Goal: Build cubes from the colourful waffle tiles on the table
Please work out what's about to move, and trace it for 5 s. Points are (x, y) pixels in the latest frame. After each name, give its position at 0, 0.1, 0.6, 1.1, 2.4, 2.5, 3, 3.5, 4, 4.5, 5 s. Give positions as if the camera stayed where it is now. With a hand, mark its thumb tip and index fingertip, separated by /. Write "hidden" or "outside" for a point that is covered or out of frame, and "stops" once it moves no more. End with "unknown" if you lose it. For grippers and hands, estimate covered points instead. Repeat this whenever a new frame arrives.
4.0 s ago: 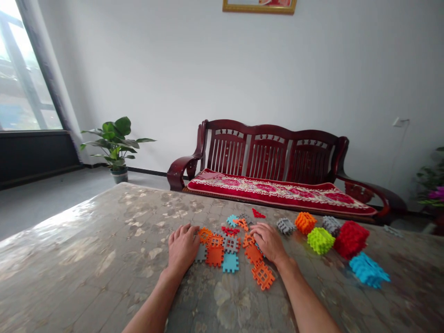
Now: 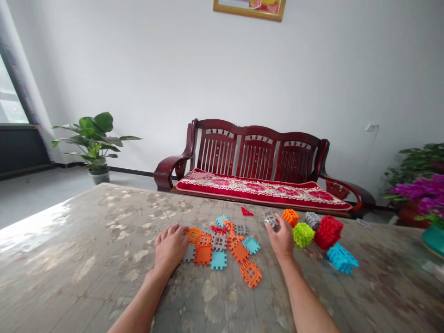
grey window tile: (241, 230) (241, 230) (241, 230) (241, 230) (255, 228) (253, 229) (272, 219) stops
right hand: (268, 223)/(273, 215) (273, 220)/(279, 214) (273, 222)/(279, 218) (257, 224)/(254, 218) (255, 231)/(256, 223) (255, 232)/(255, 224) (271, 220)/(277, 214) (273, 220)/(280, 214) (274, 220)/(281, 214) (249, 232)/(246, 226) (240, 249)/(238, 238)

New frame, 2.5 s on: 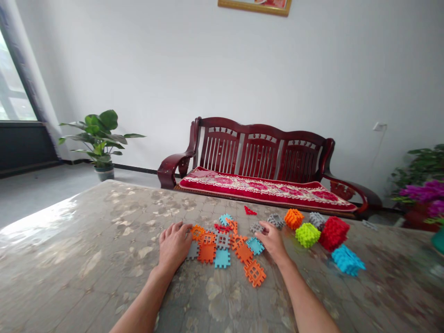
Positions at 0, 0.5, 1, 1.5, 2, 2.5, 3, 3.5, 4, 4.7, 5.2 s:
grey window tile: (257, 228) (276, 219) stops
orange arch tile: (198, 232) (198, 232) (198, 232) (198, 232) (198, 232) (198, 232) (200, 228) (203, 238) (207, 240) (203, 231) (217, 235)
orange triangle tile: (239, 240) (239, 240) (239, 240) (239, 240) (239, 240) (239, 241) (243, 231) (248, 234) stops
left hand: (189, 232)/(191, 227) (189, 232)/(191, 227) (188, 232)/(191, 227) (188, 232)/(192, 226) (189, 233)/(191, 226) (195, 235)/(194, 227) (194, 231)/(194, 229) (195, 239)/(201, 235) (200, 235)/(206, 232) (203, 226)/(199, 223) (216, 231)/(209, 229)
right hand: (258, 232)/(258, 223) (275, 220)/(280, 214) (277, 220)/(283, 214) (278, 219)/(285, 214) (252, 231)/(249, 225) (243, 248)/(241, 237) (248, 235)/(249, 235) (255, 229)/(254, 227) (256, 231)/(253, 230) (249, 232)/(246, 227) (221, 247)/(221, 227)

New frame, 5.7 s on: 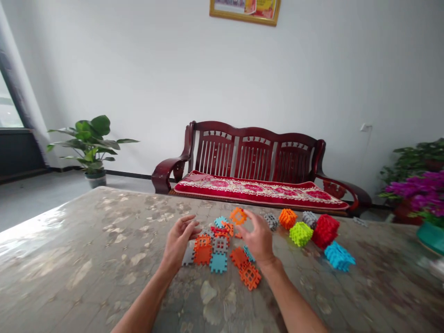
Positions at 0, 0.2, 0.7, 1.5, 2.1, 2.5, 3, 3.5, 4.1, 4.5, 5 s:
orange arch tile: (238, 216) (277, 211) (288, 214) stops
left hand: (196, 222)/(194, 219) (184, 226)/(182, 220) (187, 234)/(189, 228) (187, 234)/(189, 229) (184, 234)/(189, 229) (185, 236)/(191, 231) (186, 255)/(186, 237) (191, 262)/(189, 239) (190, 260)/(189, 241) stops
right hand: (240, 225)/(244, 212) (273, 211)/(281, 205) (290, 214)/(298, 209) (255, 241)/(248, 234) (253, 240)/(249, 240) (254, 238)/(250, 242) (258, 240)/(251, 234) (256, 240)/(251, 233) stops

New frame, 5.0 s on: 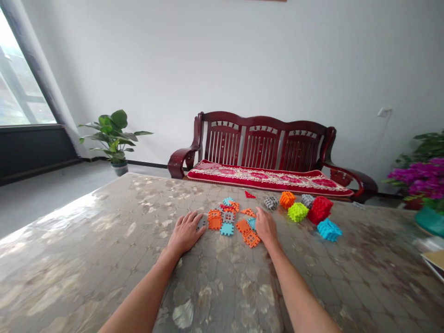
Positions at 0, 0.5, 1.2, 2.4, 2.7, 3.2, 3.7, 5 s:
light blue square tile: (228, 201) (228, 201) (228, 201) (228, 198) (227, 199) (247, 198) (270, 219) hidden
light blue square tile: (252, 223) (252, 223) (252, 223) (252, 223) (252, 223) (252, 223) (252, 223) (262, 222)
left hand: (204, 226)/(203, 215) (210, 231)/(204, 213) (223, 227)/(222, 213) (208, 213)/(213, 212) stops
right hand: (259, 215)/(255, 208) (260, 217)/(256, 211) (255, 217)/(250, 213) (232, 201)/(232, 196) (233, 201)/(228, 194) (251, 199)/(253, 198) (277, 220)/(275, 216) (259, 227)/(257, 220)

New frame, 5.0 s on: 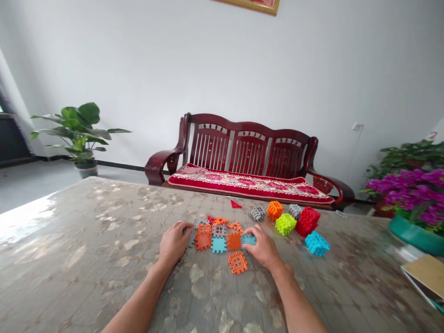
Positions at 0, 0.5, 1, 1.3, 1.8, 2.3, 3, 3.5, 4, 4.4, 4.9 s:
light blue square tile: (248, 240) (256, 226) (258, 232) (259, 234) (258, 233) (268, 233) (269, 235) (269, 235) (269, 235) hidden hidden
light blue square tile: (219, 244) (219, 244) (219, 244) (219, 244) (219, 244) (219, 244) (218, 244) (214, 245) (215, 248) (259, 225) (268, 232)
solid orange square tile: (234, 241) (254, 221) stops
right hand: (245, 243)/(244, 235) (260, 227)/(258, 227) (267, 230)/(262, 227) (269, 238)/(261, 229) (257, 236)/(260, 224) (267, 235)/(273, 228) (224, 247)/(224, 237) (217, 253)/(217, 243) (217, 255)/(218, 242) (258, 227)/(263, 220) (270, 233)/(274, 229)

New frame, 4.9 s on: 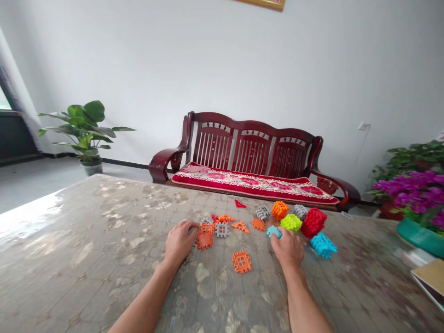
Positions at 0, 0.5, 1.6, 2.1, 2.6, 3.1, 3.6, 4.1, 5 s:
grey window tile: (222, 229) (222, 229) (253, 210) (266, 209) (263, 210) (263, 210) (263, 210) (263, 210) hidden
grey waffle tile: (206, 222) (206, 222) (206, 222) (206, 222) (206, 222) (206, 222) (204, 225) (231, 210) (262, 210)
solid orange square tile: (205, 240) (205, 240) (205, 240) (205, 240) (205, 240) (213, 248) (215, 253) stops
orange window tile: (207, 228) (207, 228) (207, 228) (207, 228) (207, 228) (212, 235) stops
left hand: (194, 229)/(199, 227) (193, 229)/(199, 226) (193, 229)/(198, 226) (193, 229)/(198, 227) (181, 227)/(182, 218) stops
right hand: (276, 233)/(279, 229) (240, 231)/(239, 224) (252, 215)/(253, 206) (267, 210)/(270, 203) (248, 213)/(245, 206) (223, 234)/(211, 234) (205, 229)/(204, 221) (232, 216)/(232, 202) (226, 226)/(224, 216)

